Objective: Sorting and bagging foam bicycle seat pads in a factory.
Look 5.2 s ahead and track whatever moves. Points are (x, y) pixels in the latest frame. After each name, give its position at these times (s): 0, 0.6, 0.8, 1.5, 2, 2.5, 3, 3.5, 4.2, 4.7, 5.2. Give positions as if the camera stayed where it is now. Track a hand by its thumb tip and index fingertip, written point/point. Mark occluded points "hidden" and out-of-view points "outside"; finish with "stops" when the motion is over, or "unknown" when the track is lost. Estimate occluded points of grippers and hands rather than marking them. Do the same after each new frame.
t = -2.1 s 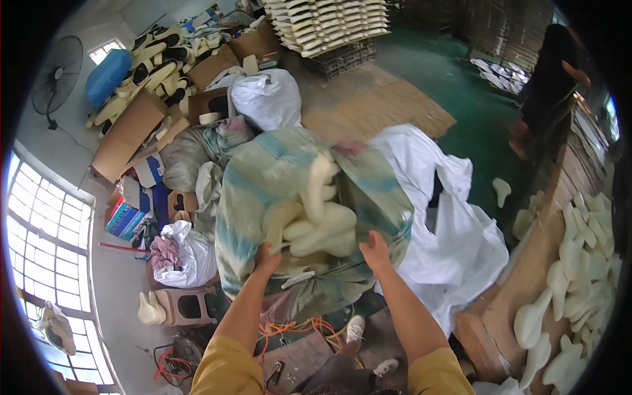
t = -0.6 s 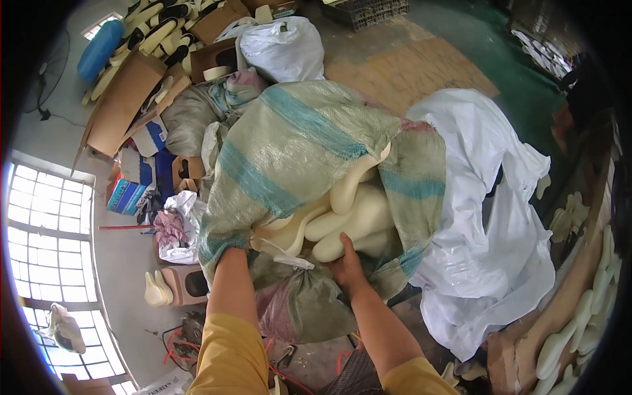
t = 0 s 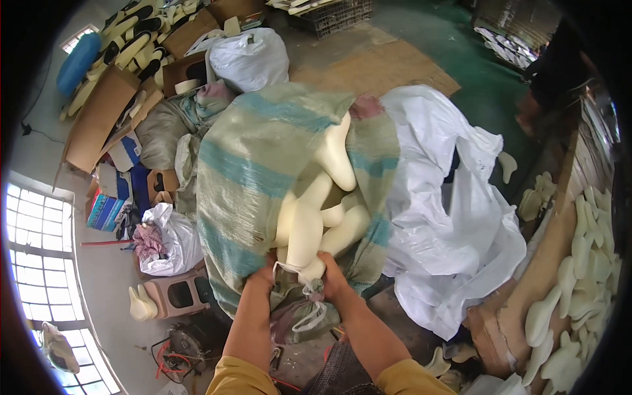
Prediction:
green striped woven sack: (294, 197) (294, 197) (294, 197) (294, 197) (294, 197) (335, 203) (327, 213) (311, 211) stops
bunch of cream foam seat pads: (308, 227) (420, 301) (541, 330) hidden hidden hidden hidden hidden hidden hidden hidden
bunch of cream foam seat pads: hidden hidden hidden hidden hidden (335, 241) (335, 241) (318, 252) (338, 259) (558, 345) hidden
left hand: (261, 235)/(278, 230) (329, 338)/(361, 303) (512, 370)/(515, 339) outside (473, 351)/(470, 340) (315, 250)/(312, 245) (297, 252)/(292, 245) (278, 250)/(273, 250) (283, 267)/(284, 267) (339, 248)/(361, 230) unknown
right hand: (321, 251)/(307, 252) (417, 370)/(385, 344) (477, 394)/(467, 371) unknown

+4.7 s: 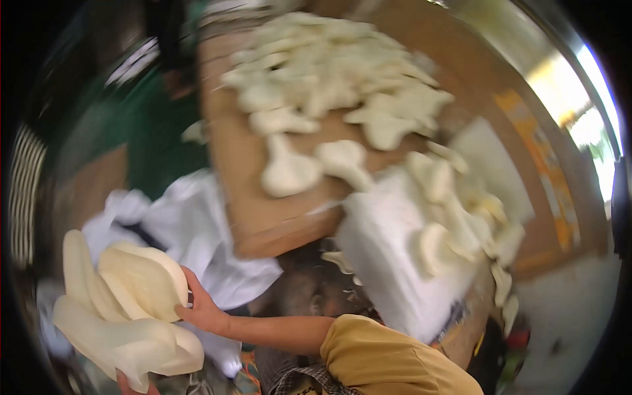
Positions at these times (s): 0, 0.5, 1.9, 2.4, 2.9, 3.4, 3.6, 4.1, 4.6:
green striped woven sack: (150, 347) (150, 347) (136, 384) (154, 354) (155, 360) (163, 374) (156, 373) (150, 374) (147, 366)
bunch of cream foam seat pads: (128, 306) (530, 227) hidden hidden hidden hidden hidden hidden hidden
bunch of cream foam seat pads: hidden hidden hidden hidden hidden (134, 384) (134, 384) (134, 384) (163, 371)
left hand: (121, 369)/(120, 351) (509, 213)/(490, 199) (192, 393)/(185, 388) (200, 378)/(201, 376) outside outside outside (144, 374)/(141, 370) (172, 389)/(174, 391)
right hand: (181, 309)/(184, 268) (514, 258)/(513, 251) (172, 372)/(172, 366) (238, 275)/(239, 268) (233, 291)/(232, 287) (214, 292)/(212, 289) (202, 295)/(199, 292) (188, 329)/(176, 323) (184, 344)/(170, 338)

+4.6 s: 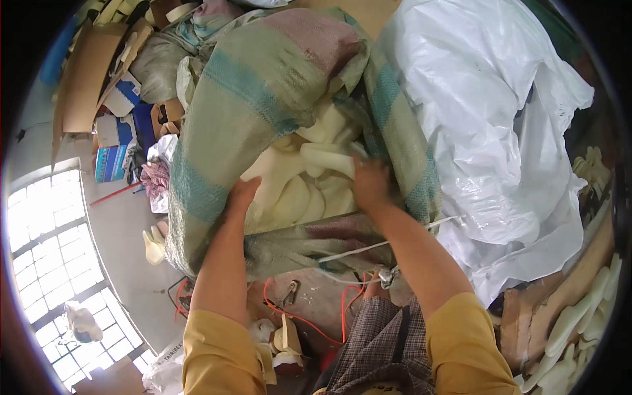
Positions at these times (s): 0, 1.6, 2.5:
bunch of cream foam seat pads: (296, 183) (303, 241) hidden
left hand: (255, 175)/(250, 173) (253, 253)/(253, 227) outside
right hand: (350, 186)/(351, 158) (349, 260)/(364, 217) outside

